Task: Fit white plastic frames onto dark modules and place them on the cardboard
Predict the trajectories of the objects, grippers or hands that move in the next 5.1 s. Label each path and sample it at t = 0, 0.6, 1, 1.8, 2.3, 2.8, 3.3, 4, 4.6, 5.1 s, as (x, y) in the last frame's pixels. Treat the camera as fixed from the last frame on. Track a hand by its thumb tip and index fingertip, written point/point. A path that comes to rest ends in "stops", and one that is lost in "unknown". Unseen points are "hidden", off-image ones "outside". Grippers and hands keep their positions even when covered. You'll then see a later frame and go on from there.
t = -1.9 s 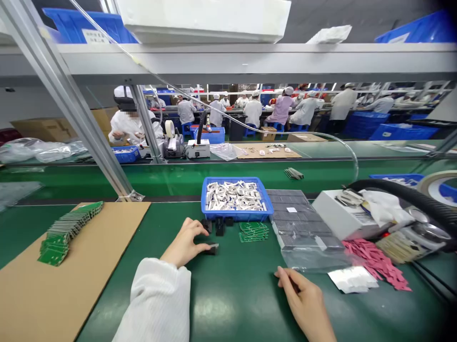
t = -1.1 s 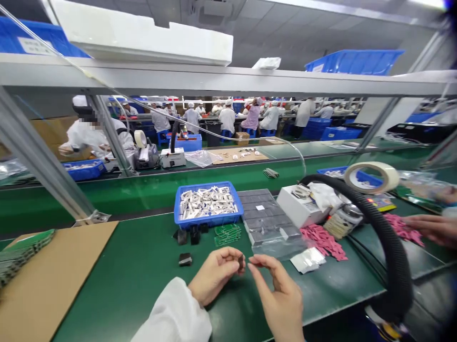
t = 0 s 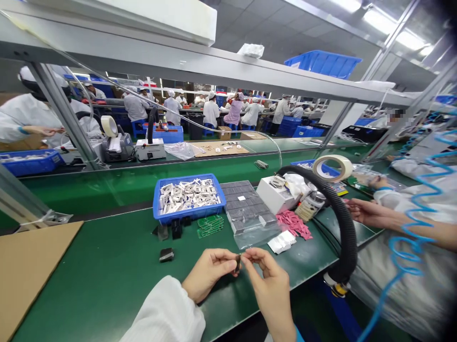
dark rectangular display module: (237, 265) (238, 264) (236, 261) (233, 275) (233, 268) (235, 269) (259, 261) (257, 259) (252, 255) (255, 258)
white plastic frame: hidden hidden hidden hidden hidden hidden hidden hidden (217, 207) (231, 249)
left hand: (238, 264)/(241, 265) (239, 263)/(242, 268) (237, 257)/(240, 259) (238, 262)/(238, 256) (234, 258)/(235, 261) (237, 262)/(237, 265) (231, 255)/(231, 263) (205, 192)/(207, 193) (221, 207)/(214, 199) (237, 247)/(238, 254)
right hand: (243, 259)/(246, 254) (244, 257)/(244, 255) (244, 260)/(244, 259) (235, 274)/(235, 256) (235, 278)/(232, 257) (238, 281)/(233, 262) (255, 262)/(257, 254) stops

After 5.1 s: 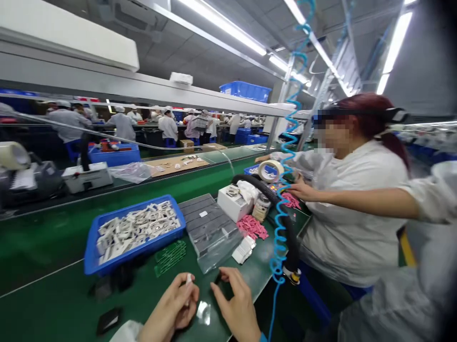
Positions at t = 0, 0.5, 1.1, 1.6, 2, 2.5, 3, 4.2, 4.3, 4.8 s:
dark rectangular display module: (218, 279) (210, 292) (196, 298) (195, 293) (192, 303) (194, 309) (193, 311) (195, 295) (196, 293) hidden
white plastic frame: (189, 281) (193, 302) (196, 297) (195, 293) (192, 304) (194, 310) (193, 312) (195, 296) stops
small white backing sheet: hidden hidden hidden (234, 258) (207, 292) (205, 302) (205, 305) (204, 284) (201, 288) (195, 292)
left hand: (193, 278)/(197, 285) (192, 288)/(203, 290) (194, 281)/(203, 292) (194, 279)/(204, 290) (189, 292)/(207, 293) (192, 294)/(206, 303) (192, 297)/(209, 304) (194, 284)/(205, 289) stops
right hand: (216, 284)/(217, 272) (211, 304)/(206, 283) (220, 279)/(215, 263) (237, 264)/(226, 256) (210, 304)/(210, 298) (205, 311)/(210, 314) (208, 307)/(210, 315) (205, 296)/(204, 268) (202, 299)/(200, 279) (201, 303)/(190, 292)

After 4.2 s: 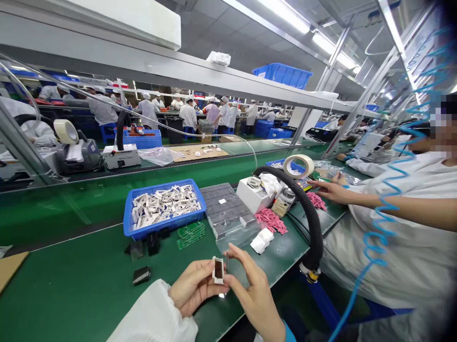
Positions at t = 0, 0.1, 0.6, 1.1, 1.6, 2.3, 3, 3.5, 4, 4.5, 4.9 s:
dark rectangular display module: (218, 270) (219, 268) hidden hidden hidden hidden hidden hidden (222, 262) stops
white plastic frame: (218, 271) (219, 269) (217, 268) (217, 268) (216, 263) (217, 267) (220, 270) (217, 267) (222, 262) stops
small white backing sheet: (228, 262) (225, 265) (219, 267) (218, 268) (216, 263) (217, 267) (220, 270) (217, 267) hidden hidden hidden
pink rubber strip: hidden hidden hidden hidden hidden (279, 230) (221, 259) (218, 255) hidden hidden hidden
left hand: (218, 260)/(228, 267) (218, 260)/(227, 268) (217, 259)/(226, 265) (219, 259)/(224, 270) (215, 255)/(224, 256) (214, 252)/(219, 255) (218, 259)/(221, 259) (215, 258)/(219, 253) (225, 273)/(220, 252) (224, 265)/(220, 253) unknown
right hand: (228, 273)/(229, 248) (225, 275)/(224, 257) (224, 278)/(215, 266) (224, 282)/(215, 266) (245, 265)/(239, 256) (277, 224)/(279, 230) (227, 260)/(227, 265) (218, 275)/(221, 266) (227, 264)/(225, 271) (341, 244)/(334, 251) (338, 239)/(336, 244)

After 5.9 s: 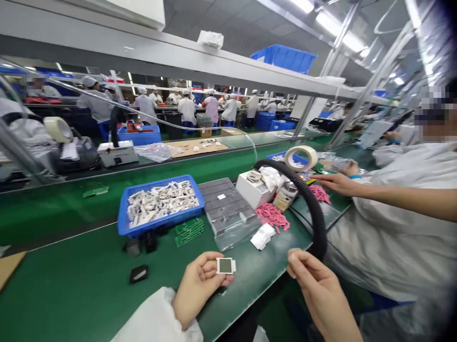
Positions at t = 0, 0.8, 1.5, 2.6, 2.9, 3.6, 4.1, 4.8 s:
white plastic frame: (226, 266) (221, 260) (221, 262) (211, 258) (185, 239) (167, 230) (183, 236) (191, 241)
small white backing sheet: hidden hidden hidden hidden hidden (167, 230) (183, 236) hidden
green circuit board: hidden hidden hidden hidden hidden (194, 247) (206, 234) (195, 250)
left hand: (230, 271)/(223, 258) (227, 273)/(218, 254) (220, 260)/(219, 255) (209, 257)/(210, 253) (183, 236)/(184, 237) (162, 229)/(165, 220) (178, 237)/(182, 225) (189, 244)/(195, 232)
right hand: (292, 258)/(290, 260) (229, 264)/(228, 271) (239, 255)/(239, 272) (214, 263)/(212, 262) (198, 243)/(195, 235) (201, 247)/(194, 249) (212, 242)/(213, 238) (204, 251)/(216, 251)

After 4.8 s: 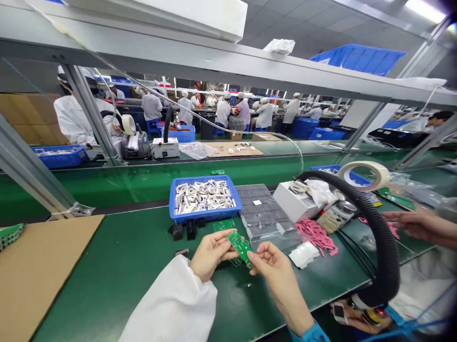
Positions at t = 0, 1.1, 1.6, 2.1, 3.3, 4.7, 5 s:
white plastic frame: (234, 238) (151, 195) hidden hidden hidden hidden hidden
green circuit board: (241, 248) (151, 199) (161, 188) (171, 188) hidden hidden hidden
dark rectangular display module: hidden (181, 256) (181, 256) (181, 256) (252, 271) stops
left hand: (235, 241)/(237, 231) (149, 189)/(144, 188) (164, 180)/(160, 179) (183, 232)/(180, 237) (255, 271)/(250, 263) (253, 266)/(249, 261) (252, 267)/(249, 262)

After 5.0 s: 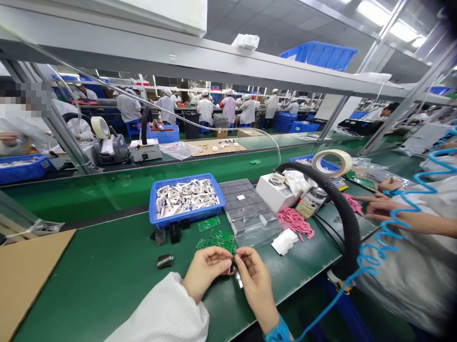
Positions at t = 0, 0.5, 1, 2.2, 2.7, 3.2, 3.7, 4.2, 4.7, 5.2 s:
dark rectangular display module: (233, 263) (233, 264) (227, 258) (238, 275) (238, 276) (259, 263) (255, 260) (252, 257) (253, 259) (253, 264)
white plastic frame: hidden hidden hidden hidden hidden hidden hidden (178, 192) (239, 261) (247, 269)
clear protective film: hidden (235, 270) (244, 277) hidden hidden (241, 280) (241, 280) (241, 280) (241, 280) hidden
left hand: (233, 262)/(231, 257) (234, 264)/(229, 258) (227, 253)/(220, 253) (235, 267)/(236, 268) (235, 267)/(234, 274) (232, 262)/(239, 257) (182, 199)/(186, 198) (182, 186)/(181, 186) (247, 255)/(242, 250) (247, 262)/(252, 258)
right hand: (237, 258)/(237, 255) (236, 259)/(236, 253) (250, 265)/(252, 266) (238, 286)/(233, 267) (242, 281)/(241, 265) (255, 264)/(259, 256) (256, 262)/(260, 256) (257, 262)/(260, 257) (256, 264)/(260, 258) (258, 273)/(253, 256)

